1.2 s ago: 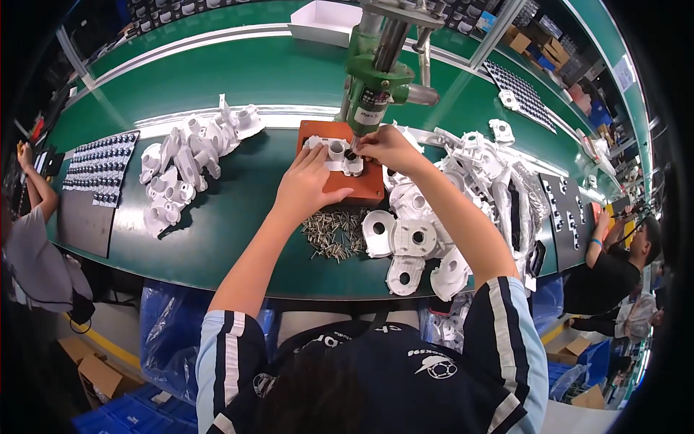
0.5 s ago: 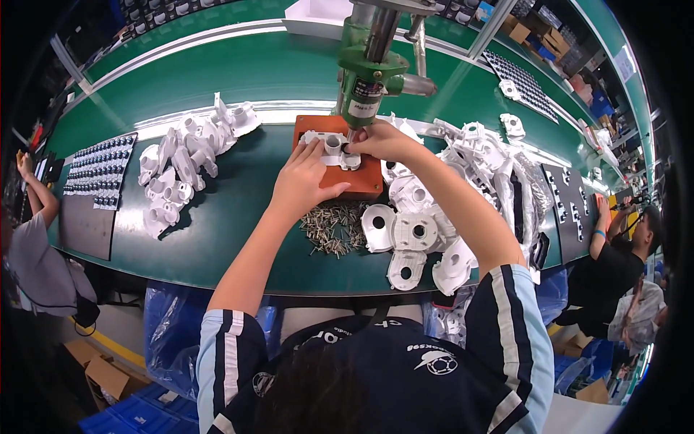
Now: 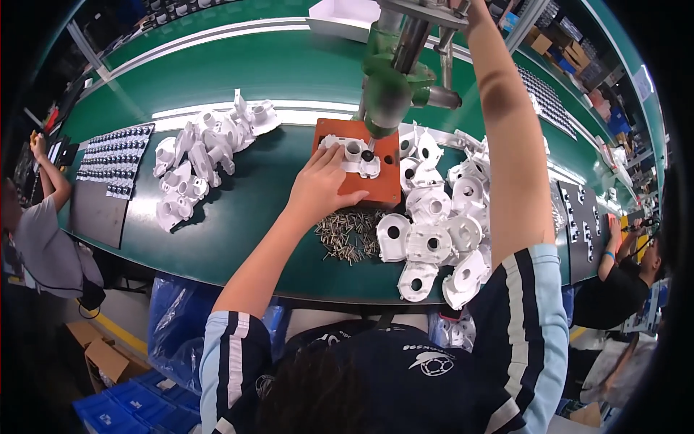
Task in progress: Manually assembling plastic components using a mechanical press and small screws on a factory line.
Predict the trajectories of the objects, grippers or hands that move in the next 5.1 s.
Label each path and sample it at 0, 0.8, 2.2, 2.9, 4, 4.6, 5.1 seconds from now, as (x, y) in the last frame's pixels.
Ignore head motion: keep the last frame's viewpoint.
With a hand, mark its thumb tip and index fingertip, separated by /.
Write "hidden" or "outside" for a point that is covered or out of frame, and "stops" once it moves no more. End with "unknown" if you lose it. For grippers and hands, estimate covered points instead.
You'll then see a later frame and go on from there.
white plastic housing assembly: (352, 157) (372, 167) (298, 102) (298, 102) (298, 102) hidden hidden
metal press lever: (446, 56) (462, 69) (432, 56) stops
white plastic housing half with socket: (171, 214) (171, 214) (171, 214) (172, 216) (317, 266) (313, 257) (322, 259)
white plastic cover plate: hidden hidden (499, 210) (515, 207) (333, 259) (327, 250) (342, 244)
left hand: (356, 192)/(334, 167) (335, 161)/(330, 131) (276, 126)/(264, 108) (169, 210)/(162, 208) (300, 242)/(307, 242) (298, 232)/(304, 234) (308, 236)/(303, 236)
right hand: outside (518, 14)/(476, 5) (492, 206)/(500, 192) (512, 207)/(512, 191) (334, 294)/(335, 248) (332, 285)/(329, 241) (351, 268)/(341, 227)

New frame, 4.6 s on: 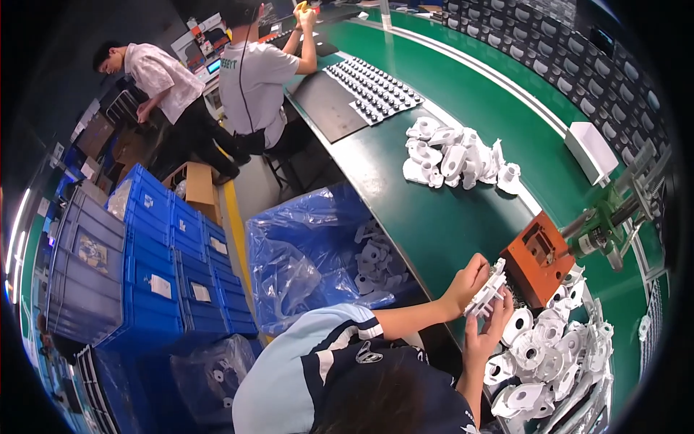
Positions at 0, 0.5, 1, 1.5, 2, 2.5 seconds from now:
white plastic housing half with socket: (484, 288) (490, 293) (492, 302) (488, 305) (488, 313) (517, 311)
white plastic cover plate: (492, 293) (499, 300) (501, 309) (497, 312) (498, 319) (525, 317)
left hand: (486, 266)/(484, 272) (491, 274)/(488, 271) (498, 284)/(496, 280) (494, 290)/(492, 284) (494, 300)/(495, 292) (504, 317)/(504, 304)
right hand: (473, 315)/(497, 290) (491, 318)/(505, 291) (497, 317)/(510, 295) (491, 318)/(506, 296) (484, 326)/(501, 302) (527, 329)/(556, 306)

